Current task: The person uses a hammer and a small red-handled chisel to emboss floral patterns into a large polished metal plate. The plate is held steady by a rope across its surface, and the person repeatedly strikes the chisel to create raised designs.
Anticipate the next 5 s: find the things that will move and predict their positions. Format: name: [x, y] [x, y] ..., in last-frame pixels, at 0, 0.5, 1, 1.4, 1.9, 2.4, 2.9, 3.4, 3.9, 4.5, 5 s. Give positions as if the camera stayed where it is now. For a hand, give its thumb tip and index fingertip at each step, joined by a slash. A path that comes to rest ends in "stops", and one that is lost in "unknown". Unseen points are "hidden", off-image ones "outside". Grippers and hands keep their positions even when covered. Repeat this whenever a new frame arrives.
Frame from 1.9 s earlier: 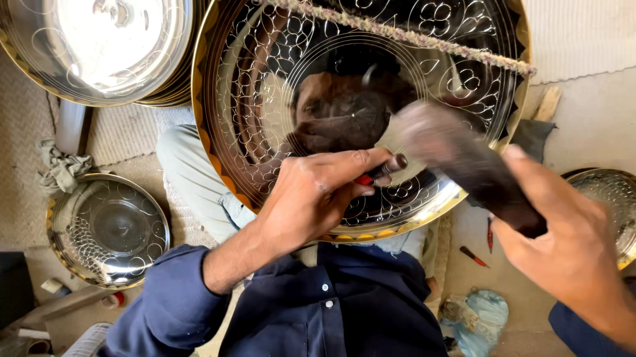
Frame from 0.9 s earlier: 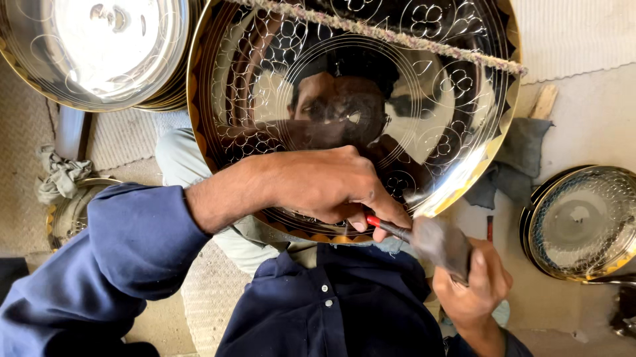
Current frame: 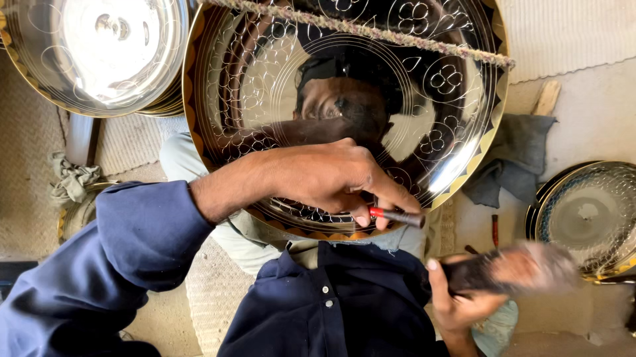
dark wooden mallet: [502, 272] [476, 271] [484, 202] [578, 154] [440, 172] [499, 235] [499, 247] [460, 244] [461, 195] [438, 121] [458, 206]
small red-handled chisel: [396, 215] [390, 231] [325, 161] [329, 163] [356, 177] [391, 218] [402, 222] [395, 219] [324, 167] [340, 171] [384, 199]
left hand: [370, 221]/[424, 215] [364, 230]/[414, 230] [337, 181]/[322, 142] [340, 179]/[323, 143] [350, 189]/[369, 145] [357, 220]/[410, 207] [377, 230]/[434, 217] [354, 216]/[425, 209] [341, 185]/[321, 151] [345, 192]/[335, 155] [375, 211]/[405, 180]
right hand: [439, 262]/[507, 255] [444, 259]/[486, 260] [465, 226]/[516, 209] [495, 189]/[498, 168] [492, 217]/[477, 160] [460, 253]/[506, 221] [465, 264]/[530, 248] [465, 261]/[493, 248] [483, 230]/[496, 185] [498, 170]/[468, 92] [489, 250]/[493, 195]

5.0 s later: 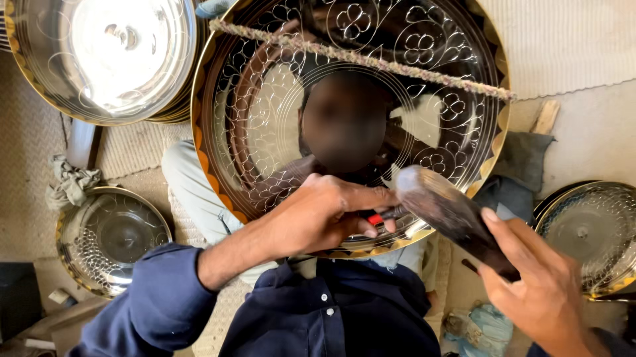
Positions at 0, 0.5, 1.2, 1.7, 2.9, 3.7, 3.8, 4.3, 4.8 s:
dark wooden mallet: [457, 220] [480, 249] [503, 240] [528, 186] [413, 169] [470, 228] [498, 228] [581, 323] [536, 243]
small red-handled chisel: [386, 215] [412, 226] [408, 226] [385, 200] [341, 200] [404, 221] [411, 201] [422, 243] [416, 223]
left hand: [376, 226]/[407, 198] [380, 232]/[433, 215] [375, 230]/[434, 215] [364, 214]/[394, 178] [354, 209]/[333, 196] [390, 236]/[430, 209] [389, 223]/[422, 192] [393, 251]/[447, 246] [363, 225]/[431, 214]
right hand: [486, 264]/[492, 213] [464, 275]/[511, 248] [478, 269]/[528, 233] [512, 233]/[538, 177] [503, 193]/[425, 138] [480, 272]/[501, 218] [477, 272]/[521, 218] [507, 281]/[534, 287] [500, 264]/[569, 236]

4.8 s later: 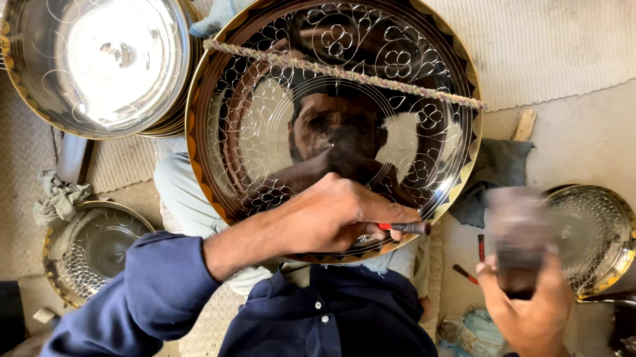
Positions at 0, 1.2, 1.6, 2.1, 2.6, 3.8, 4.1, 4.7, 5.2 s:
dark wooden mallet: [517, 243] [434, 185] [415, 176] [456, 132] [493, 228] [467, 281] [520, 336] [497, 296] [479, 203]
small red-handled chisel: [402, 227] [352, 201] [340, 200] [335, 196] [395, 212] [411, 252] [406, 259] [412, 243] [382, 199]
left hand: [353, 231]/[415, 218] [350, 211]/[365, 179] [350, 207]/[339, 191] [349, 209]/[333, 190] [378, 220]/[413, 200] [385, 255]/[441, 258] [381, 258]/[434, 268] [384, 242]/[440, 244] [366, 205]/[395, 178]
right hand: [485, 265]/[546, 235] [489, 219]/[461, 163] [505, 210]/[430, 154] [501, 194]/[464, 146] [478, 258]/[527, 225] [441, 286]/[493, 288] [457, 290]/[532, 317] [466, 279]/[505, 293] [490, 247]/[523, 198]

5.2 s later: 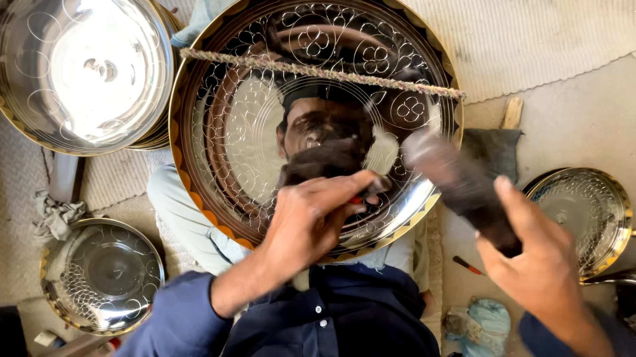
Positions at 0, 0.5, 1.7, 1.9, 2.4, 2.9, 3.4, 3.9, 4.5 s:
dark wooden mallet: [465, 190] [414, 151] [478, 235] [529, 260] [560, 254] [469, 187] [410, 163] [532, 227] [571, 90]
small red-handled chisel: [368, 192] [329, 185] [392, 219] [392, 230] [384, 210] [366, 195] [322, 190] [240, 225] [285, 210]
left hand: [353, 200]/[377, 170] [336, 196]/[330, 171] [367, 227]/[409, 210] [368, 231]/[418, 221] [360, 221]/[410, 201] [341, 206]/[371, 176] [331, 195]/[322, 172] [269, 230]/[237, 213] [297, 208]/[289, 199]
right hand: [480, 234]/[506, 182] [482, 196]/[443, 122] [464, 248]/[515, 223] [464, 253]/[514, 241] [480, 252]/[551, 235] [474, 223]/[502, 169] [485, 193]/[426, 136] [441, 204]/[521, 190] [464, 151]/[507, 112]

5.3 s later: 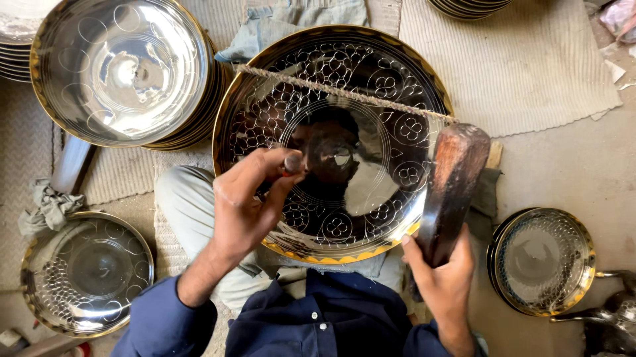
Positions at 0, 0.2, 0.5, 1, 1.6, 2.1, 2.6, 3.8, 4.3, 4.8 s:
dark wooden mallet: [449, 198] [481, 166] [482, 179] [488, 230] [535, 196] [398, 194] [427, 225] [497, 307] [431, 263] [419, 216]
small red-handled chisel: [291, 166] [297, 185] [295, 175] [311, 191] [309, 192] [318, 198] [352, 211] [365, 246] [363, 228] [317, 187]
left hand: [292, 174]/[292, 157] [305, 195]/[302, 175] [301, 185]/[297, 165] [319, 210]/[312, 174] [318, 209]/[307, 177] [323, 212]/[320, 180] [329, 229]/[360, 197] [338, 240]/[384, 246] [344, 236]/[382, 221] [324, 203]/[319, 176]
right hand: [407, 237]/[431, 221] [429, 206]/[454, 197] [426, 217]/[451, 205] [420, 249]/[448, 229] [461, 229]/[498, 203] [446, 233]/[422, 178] [429, 264]/[443, 211] [425, 291]/[473, 281] [416, 286]/[443, 258] [436, 247]/[449, 212]

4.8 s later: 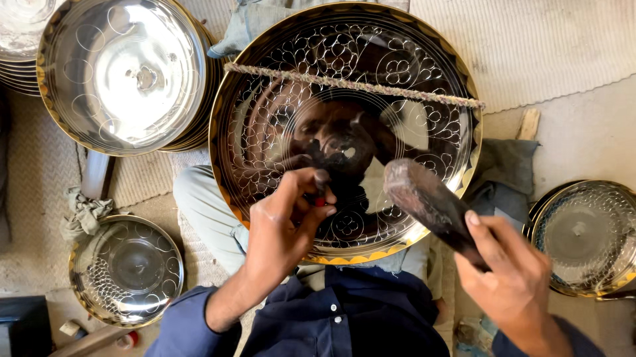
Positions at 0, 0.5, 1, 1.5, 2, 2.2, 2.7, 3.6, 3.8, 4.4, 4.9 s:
dark wooden mallet: [437, 213] [396, 187] [392, 177] [454, 182] [434, 236] [431, 248] [483, 273] [421, 203] [431, 189] [428, 201] [459, 237]
small red-handled chisel: [320, 190] [320, 199] [315, 199] [353, 196] [371, 220] [375, 232] [379, 241] [340, 197] [321, 185] [352, 200] [384, 217]
left hand: [329, 206]/[320, 178] [328, 211]/[318, 182] [327, 205]/[309, 186] [341, 211]/[359, 182] [355, 235]/[389, 210] [354, 243]/[402, 224] [342, 240]/[404, 239] [334, 203]/[349, 176] [333, 200]/[321, 171] [350, 208]/[352, 192] [364, 224]/[407, 207]
right hand: [459, 245]/[471, 211] [468, 223]/[425, 174] [459, 202]/[409, 150] [469, 234]/[473, 167] [453, 270]/[486, 234] [439, 277]/[465, 246] [444, 280]/[481, 263] [463, 243]/[452, 191] [487, 225]/[462, 176] [474, 237]/[476, 183] [443, 272]/[480, 238]

